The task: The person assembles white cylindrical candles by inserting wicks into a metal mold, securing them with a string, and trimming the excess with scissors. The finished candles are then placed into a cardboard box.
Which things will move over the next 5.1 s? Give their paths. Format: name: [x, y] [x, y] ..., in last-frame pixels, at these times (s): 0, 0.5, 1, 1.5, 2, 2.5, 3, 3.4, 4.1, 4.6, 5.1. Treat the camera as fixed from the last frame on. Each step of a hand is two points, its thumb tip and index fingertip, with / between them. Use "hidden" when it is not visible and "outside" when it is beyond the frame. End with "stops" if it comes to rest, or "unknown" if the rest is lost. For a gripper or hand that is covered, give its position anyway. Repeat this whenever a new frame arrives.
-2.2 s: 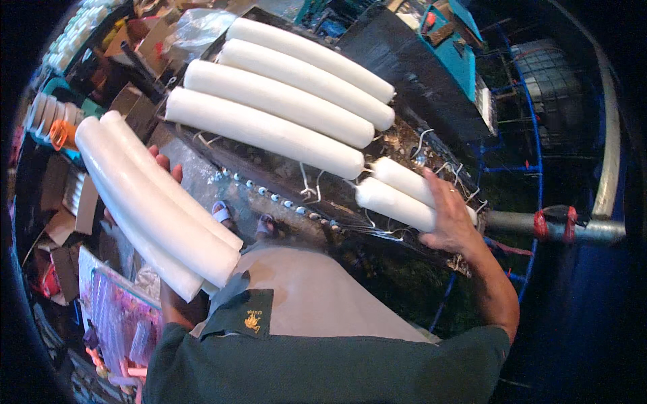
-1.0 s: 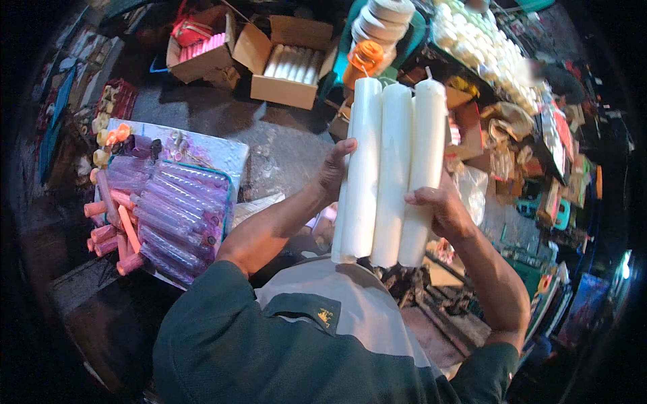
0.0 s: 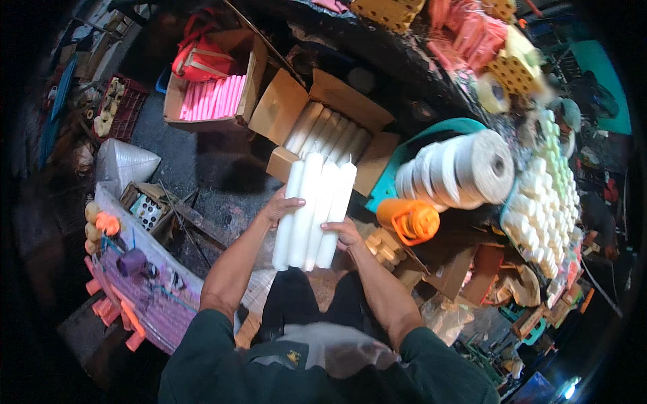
bunch of white candles: [314, 212] [320, 149] [327, 144] [325, 140] [320, 142] [322, 134] stops
left hand: [302, 202]/[306, 186] [319, 141]/[317, 131] [322, 139]/[312, 122] [323, 149]/[320, 130] [282, 135]/[281, 120] [253, 220]/[251, 209] [301, 191]/[305, 181] [394, 372]/[406, 368] outside outside outside
right hand: [321, 226]/[319, 210] [324, 158]/[323, 154] [337, 155]/[347, 157] [324, 167]/[339, 157] [306, 211]/[312, 203] [326, 250]/[327, 245] [348, 320]/[354, 317] outside outside outside outside

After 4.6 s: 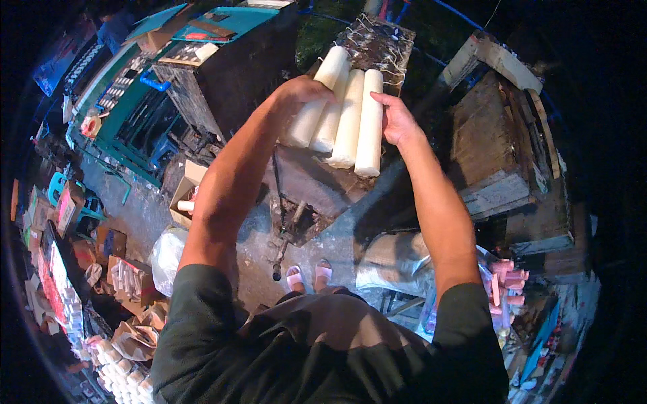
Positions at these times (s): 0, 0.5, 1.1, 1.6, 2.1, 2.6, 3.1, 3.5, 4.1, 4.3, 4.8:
bunch of four white candles: [342, 113] [343, 89] [479, 309] [407, 376] [342, 386] [320, 385] [328, 389] [327, 385] [329, 384] stops
left hand: [329, 100]/[327, 99] [326, 103]/[329, 89] [455, 291]/[475, 266] [405, 373]/[407, 370] [348, 387]/[346, 389] [336, 385]/[338, 388] [345, 385]/[346, 390] [359, 380]/[361, 386] [332, 381]/[336, 386] [347, 382]/[351, 388] [349, 367]/[357, 371]
right hand: [369, 93]/[359, 96] [351, 77]/[344, 73] [472, 327]/[504, 286] [403, 383]/[407, 374] [341, 386]/[341, 383] [317, 382]/[310, 380] [333, 384]/[317, 388] [322, 383]/[309, 382] [324, 380]/[314, 386] [335, 377]/[326, 379] [340, 369]/[334, 368]

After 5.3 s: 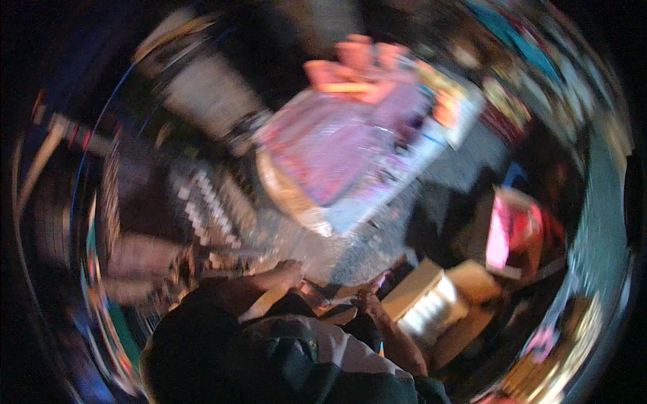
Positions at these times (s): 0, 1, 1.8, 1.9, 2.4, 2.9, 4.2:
left hand: [299, 282]/[299, 271] [125, 275]/[118, 267] [127, 243]/[125, 238] [117, 242]/[113, 236] [116, 290]/[119, 300] [111, 255]/[106, 256] [104, 230]/[100, 228]
right hand: [352, 291]/[353, 288] [113, 213]/[112, 213] [105, 224]/[107, 232] [87, 238]/[88, 244] [120, 225]/[116, 222] [106, 189]/[107, 193] [113, 200]/[114, 199]

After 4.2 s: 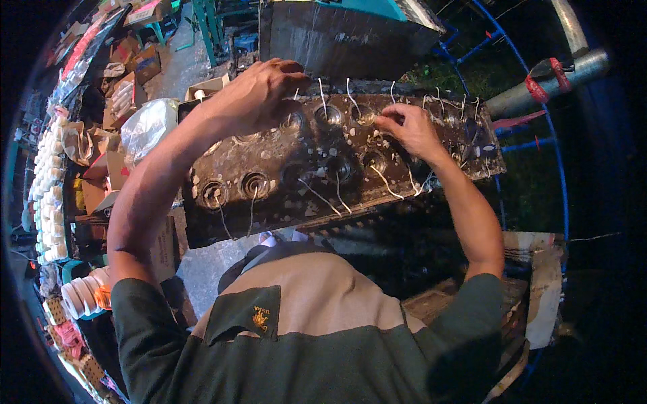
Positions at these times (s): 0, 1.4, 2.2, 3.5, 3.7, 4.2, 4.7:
left hand: [295, 106]/[310, 87] [209, 198]/[203, 184] [214, 200]/[210, 185] [248, 249]/[256, 229] [254, 253]/[256, 234] [275, 257]/[268, 198] [269, 253]/[252, 197]
right hand: [381, 123]/[388, 118] [361, 130]/[359, 112] [330, 190]/[320, 150] [325, 229]/[309, 213] [325, 227]/[315, 218] [357, 232]/[365, 215] [462, 136]/[474, 139]

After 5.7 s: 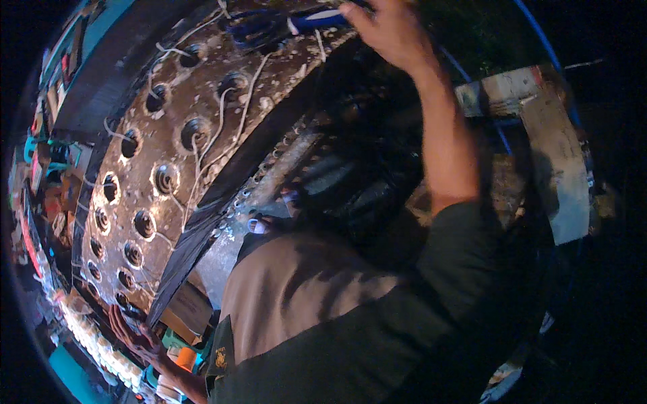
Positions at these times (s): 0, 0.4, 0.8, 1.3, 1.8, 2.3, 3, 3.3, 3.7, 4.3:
long rusty metal bar: hidden hidden hidden hidden [437, 49] [404, 4] [380, 28] [382, 38] [384, 6] outside
left hand: [144, 317]/[116, 298] [185, 290]/[163, 269] [214, 288]/[200, 279] [224, 281]/[210, 274] [323, 194]/[324, 152] [354, 124]/[349, 108] [315, 141]/[321, 112] [316, 144]/[324, 115] [311, 138]/[325, 104] [282, 122]/[302, 82]
right hand: [348, 11]/outside [361, 121]/[361, 121] [384, 152]/[387, 153] [387, 133]/[393, 135] [389, 79]/[402, 83] [385, 55]/[393, 48] outside/[438, 0] outside/[442, 4] [333, 102]/[340, 100] [281, 147]/[291, 124]

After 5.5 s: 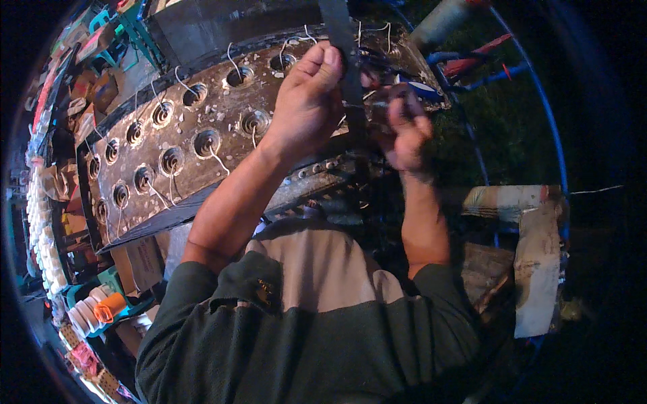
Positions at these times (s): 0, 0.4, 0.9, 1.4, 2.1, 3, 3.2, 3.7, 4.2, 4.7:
long rusty metal bar: [351, 86] [330, 83] [313, 107] [277, 97] [253, 109] [272, 114] [254, 118] [224, 178] [186, 213] [119, 212]
scraper with blue and white handle: [417, 90] [417, 90] [417, 90] [417, 90] [417, 90] [417, 90] [417, 90] [402, 84] [354, 48] [278, 67]
dark blue scissors: [376, 62] [376, 62] [376, 62] [376, 62] [376, 62] [376, 62] [376, 62] [376, 62] [325, 33] [242, 74]
left hand: [326, 47]/[351, 56] [289, 41]/[320, 49] [246, 42]/[292, 45] [167, 45]/[219, 27] [107, 76]/[133, 60] [82, 117]/[90, 114] [76, 131]/[82, 128] [56, 190]/[62, 192] [60, 253]/[66, 255] [66, 266]/[68, 240]
right hand: [397, 107]/[387, 91] [351, 142]/[347, 129] [370, 156]/[363, 154] [379, 175]/[381, 168] [409, 150]/[407, 144] [424, 159]/[430, 157] [463, 156]/[469, 156] [415, 90]/[402, 58] [367, 52]/[354, 36] [287, 148]/[258, 118]

